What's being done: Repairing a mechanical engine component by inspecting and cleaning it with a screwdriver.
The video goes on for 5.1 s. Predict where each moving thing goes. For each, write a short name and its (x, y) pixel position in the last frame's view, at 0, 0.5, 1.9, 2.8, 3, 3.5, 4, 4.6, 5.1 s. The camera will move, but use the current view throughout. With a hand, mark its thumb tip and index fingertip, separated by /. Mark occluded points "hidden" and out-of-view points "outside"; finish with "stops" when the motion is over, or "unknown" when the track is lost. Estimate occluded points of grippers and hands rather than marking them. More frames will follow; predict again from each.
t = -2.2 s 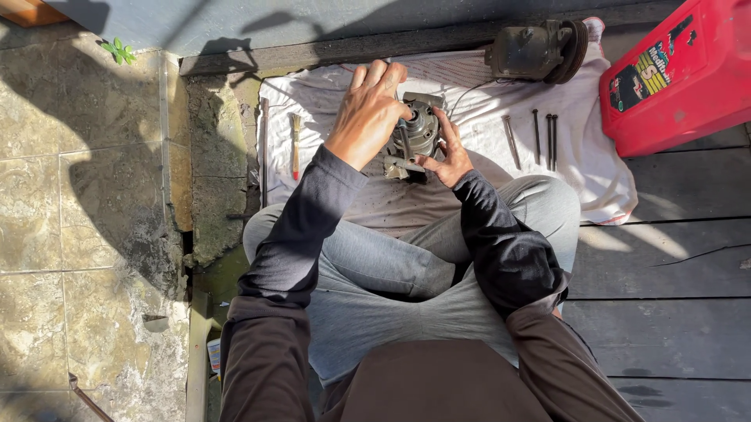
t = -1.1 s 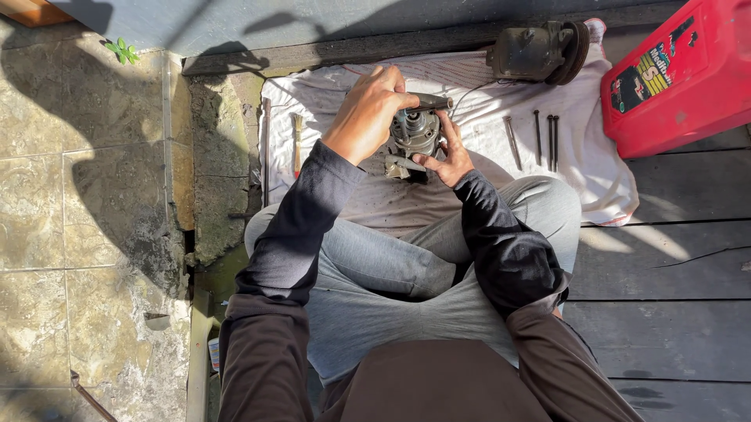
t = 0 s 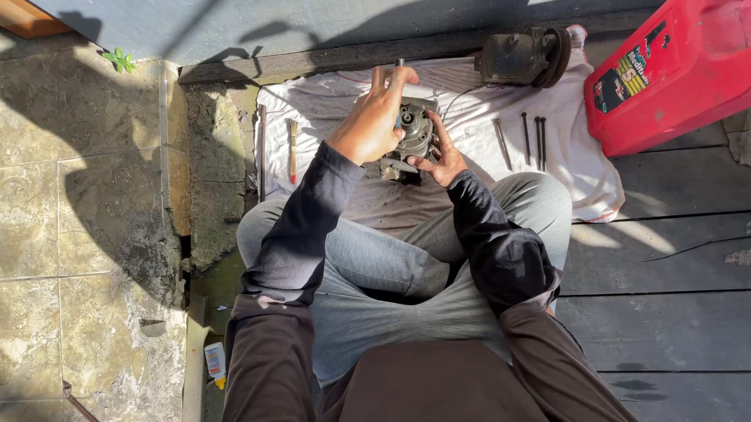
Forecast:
left hand: (389, 129)/(412, 80) (396, 115)/(405, 129) (398, 117)/(409, 105) (407, 131)/(408, 122) (380, 124)/(399, 87) (397, 120)/(401, 134) (393, 130)/(393, 113) (389, 123)/(414, 101) (429, 119)/(405, 135)

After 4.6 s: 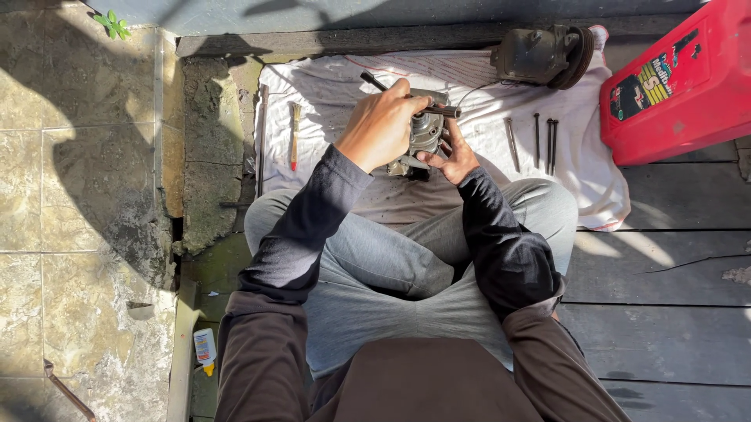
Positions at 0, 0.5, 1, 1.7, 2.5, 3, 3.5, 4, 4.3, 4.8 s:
left hand: (399, 116)/(426, 95) (440, 114)/(414, 129) (389, 122)/(404, 116) (436, 108)/(390, 133) (403, 121)/(429, 97) (410, 115)/(419, 109) (437, 122)/(408, 140) (387, 125)/(404, 92) (388, 125)/(420, 115) (432, 116)/(412, 133)

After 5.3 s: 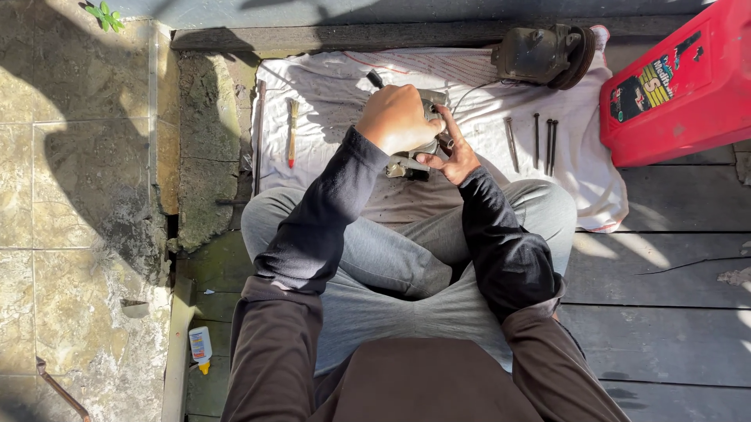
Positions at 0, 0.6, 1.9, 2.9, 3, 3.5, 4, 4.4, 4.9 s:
Y-shaped socket wrench: (401, 113) (407, 113) (421, 107) (418, 116) (421, 112) stops
left hand: (435, 123)/(408, 133) (390, 120)/(415, 78) (420, 134)/(415, 102) (412, 124)/(418, 110) (411, 118)/(418, 106) (410, 120)/(414, 103) (411, 114)/(422, 100) (412, 111)/(418, 99) (416, 110)/(420, 95)

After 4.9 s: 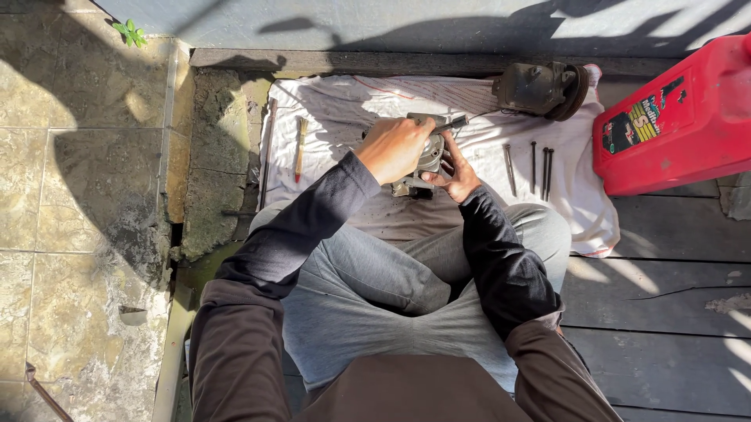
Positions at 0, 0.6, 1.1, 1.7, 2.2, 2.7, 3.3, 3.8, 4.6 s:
Y-shaped socket wrench: (422, 135) (425, 140) (417, 132) (412, 123) (406, 122) (412, 126) (390, 124) (402, 127) (412, 124)
left hand: (424, 134)/(428, 120) (420, 138)/(431, 122) (417, 133)/(421, 119) (410, 126)/(408, 119) (413, 127)/(400, 136) (422, 128)/(409, 144) (400, 118)/(395, 132) (408, 129)/(403, 145) (416, 163)/(400, 124)

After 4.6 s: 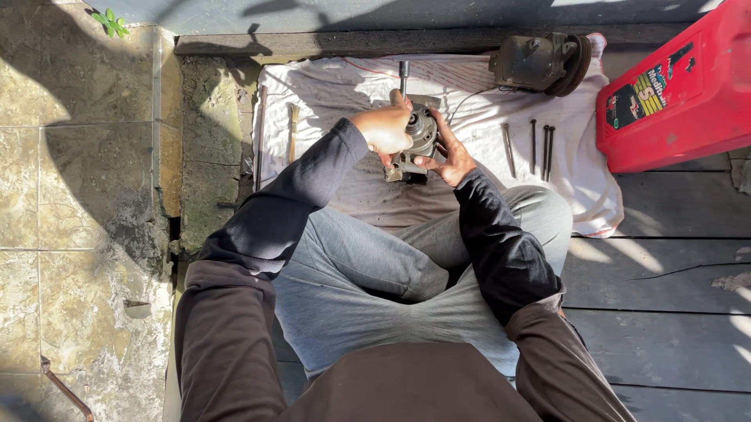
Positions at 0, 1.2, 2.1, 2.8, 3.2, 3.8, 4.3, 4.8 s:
Y-shaped socket wrench: (401, 105) (405, 110) (419, 106) (407, 85) (339, 109) (343, 156) (329, 154) (329, 154)
left hand: (406, 146)/(389, 105) (413, 115)/(405, 120) (415, 117)/(411, 105) (411, 91)/(402, 95) (346, 109)/(347, 107) (345, 157)/(347, 158) (410, 144)/(394, 107) (409, 158)/(400, 116)
right hand: (411, 160)/(430, 108) (411, 162)/(429, 109) (412, 157)/(436, 107) (419, 161)/(437, 108) (418, 162)/(436, 109) (414, 159)/(438, 108) (418, 159)/(444, 109) (433, 168)/(445, 123)

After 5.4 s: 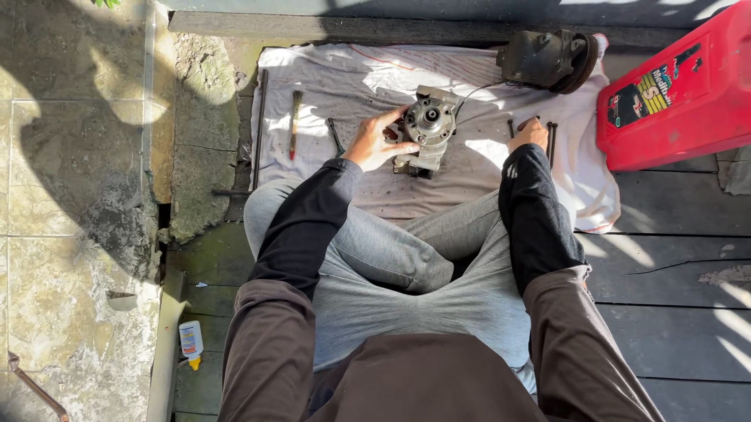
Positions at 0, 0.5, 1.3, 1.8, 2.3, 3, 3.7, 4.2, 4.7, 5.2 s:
long steel bolt: (512, 130) (495, 118) (457, 113) (443, 119) (434, 121) hidden hidden hidden hidden hidden
left hand: (420, 149)/(413, 104) (421, 150)/(414, 107) (416, 153)/(413, 107) (424, 148)/(408, 108) (420, 147)/(410, 103) (410, 128)/(395, 113) (396, 120)/(388, 115) (398, 127)/(391, 115) (403, 128)/(390, 116) (395, 130)/(389, 118)
right hand: (516, 142)/(521, 132) (505, 109)/(534, 80) (480, 107)/(490, 90) (449, 123)/(447, 117) (449, 132)/(444, 128) (437, 136)/(440, 131) (434, 137)/(436, 126) (429, 142)/(439, 125) (435, 138)/(432, 131) (428, 145)/(436, 136)

